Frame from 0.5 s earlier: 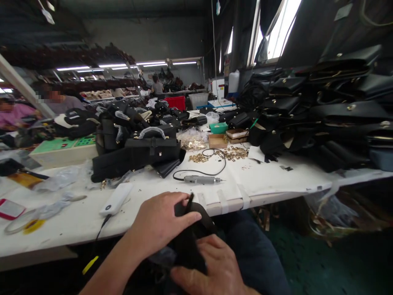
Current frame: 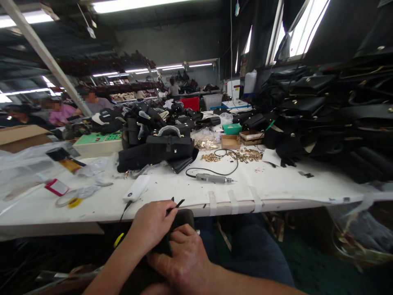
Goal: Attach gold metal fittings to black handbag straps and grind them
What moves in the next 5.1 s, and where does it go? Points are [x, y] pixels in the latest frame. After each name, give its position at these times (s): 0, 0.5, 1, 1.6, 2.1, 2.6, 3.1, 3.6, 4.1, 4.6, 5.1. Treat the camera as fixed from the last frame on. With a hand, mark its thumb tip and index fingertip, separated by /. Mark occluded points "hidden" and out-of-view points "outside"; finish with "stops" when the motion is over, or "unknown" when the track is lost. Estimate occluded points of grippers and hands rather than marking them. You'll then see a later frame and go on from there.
black handbag with strap: [172, 246] [181, 247] [180, 258] [211, 232] [210, 235] [215, 234] [216, 228] [206, 222] [206, 225] [209, 243] [209, 242]
gold metal fitting: hidden hidden hidden hidden hidden hidden hidden hidden [214, 161] [205, 174] [202, 185]
left hand: [175, 208]/[175, 212] [170, 195]/[172, 195] [182, 205]/[187, 209] [207, 199]/[206, 209] [204, 200]/[206, 207] [202, 201]/[203, 207] [196, 201]/[196, 207] [191, 194]/[192, 196] [194, 189]/[195, 196] [199, 192]/[202, 198] [201, 189]/[203, 188]
right hand: outside/[153, 261] [175, 193]/[173, 182] [180, 205]/[181, 207] [219, 201]/[221, 204] [203, 202]/[201, 197] [210, 202]/[202, 201] [251, 204]/[246, 206] [215, 159]/[214, 158] [214, 161]/[214, 162] [206, 176]/[206, 175] [204, 184]/[201, 186]

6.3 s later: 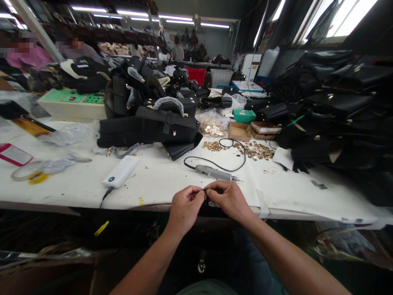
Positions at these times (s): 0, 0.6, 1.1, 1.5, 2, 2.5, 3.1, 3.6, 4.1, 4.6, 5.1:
black handbag with strap: [201, 246] [203, 248] [210, 271] [204, 242] [205, 237] [202, 235] [204, 235] [204, 233] stops
gold metal fitting: [204, 191] [205, 197] [201, 227] [207, 193] [206, 186] stops
left hand: [205, 192]/[205, 194] [203, 198]/[205, 201] [201, 229]/[202, 238] [208, 189]/[208, 195] [206, 186]/[206, 192] [203, 186]/[203, 181] [203, 200]/[206, 197] [202, 200]/[206, 196] [202, 199]/[206, 196] [202, 201]/[207, 195] [203, 205]/[207, 197]
right hand: [208, 192]/[202, 192] [208, 191]/[204, 188] [200, 224]/[194, 229] unknown

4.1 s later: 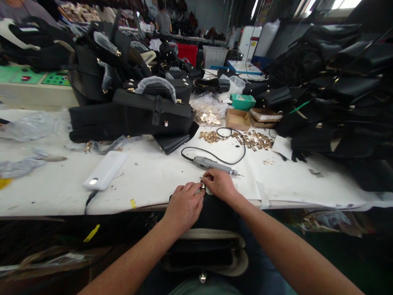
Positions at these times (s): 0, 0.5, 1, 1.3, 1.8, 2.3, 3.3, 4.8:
right hand: [205, 178]/[204, 179] [205, 186]/[203, 185] [207, 186]/[204, 184] [205, 187]/[203, 185] [203, 186]/[205, 185] [208, 187]/[204, 185] [207, 188]/[204, 184] [251, 143]/[250, 140]

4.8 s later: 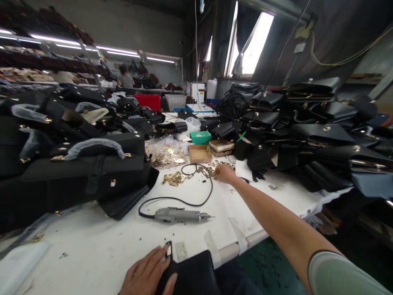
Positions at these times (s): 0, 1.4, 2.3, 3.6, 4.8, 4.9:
gray electric rotary tool: [181, 216] [181, 216] [181, 216] [181, 216] [214, 179] [222, 175]
gold metal plate: hidden [167, 241] [170, 254] [169, 250] hidden hidden
right hand: [217, 177]/[216, 174] [169, 245]/[165, 243] [170, 245]/[170, 250] [174, 243]/[173, 246] [215, 178]/[211, 180] [223, 173]/[218, 176]

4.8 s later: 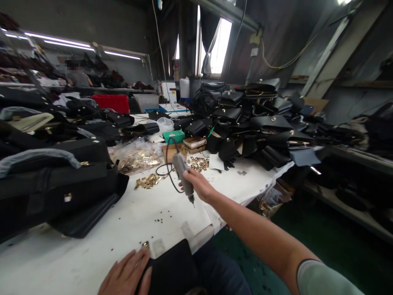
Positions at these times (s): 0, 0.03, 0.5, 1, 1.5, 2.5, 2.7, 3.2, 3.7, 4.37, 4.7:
black handbag with strap: hidden hidden hidden [171, 276] outside outside stops
gray electric rotary tool: [184, 176] [190, 171] [227, 156] [221, 157] [168, 208] [160, 217] [161, 217] [162, 217] [162, 216] [153, 207] [147, 210]
gold metal plate: hidden hidden hidden [146, 247] [143, 254] stops
right hand: [183, 175]/[181, 177] [190, 168]/[187, 172] [218, 152]/[222, 155] [212, 153]/[216, 157] [157, 200]/[163, 206] [146, 214]/[155, 219] [147, 213]/[156, 219] [148, 213]/[155, 220] [148, 215]/[154, 221] [134, 208]/[142, 212] [127, 217]/[135, 220]

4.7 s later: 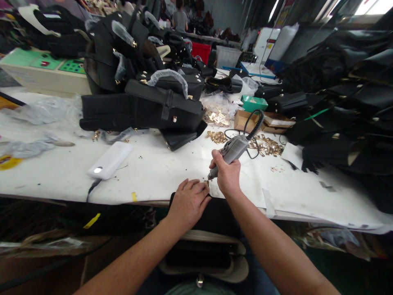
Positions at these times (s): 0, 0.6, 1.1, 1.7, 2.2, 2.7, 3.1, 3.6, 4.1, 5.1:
black handbag with strap: [203, 234] [202, 232] [217, 219] [216, 209] [218, 210] [219, 210] [210, 228] [203, 237] stops
gray electric rotary tool: [229, 156] [214, 156] [226, 160] [265, 154] [333, 157] [327, 154] [292, 155] [237, 162] [234, 163] [250, 162]
right hand: [214, 152]/[215, 157] [200, 159]/[205, 167] [207, 162]/[215, 163] [248, 150]/[246, 151] [323, 144]/[321, 150] [316, 141]/[314, 147] [281, 143]/[277, 150] [220, 158]/[221, 161] [217, 158]/[219, 161] [231, 156]/[231, 160]

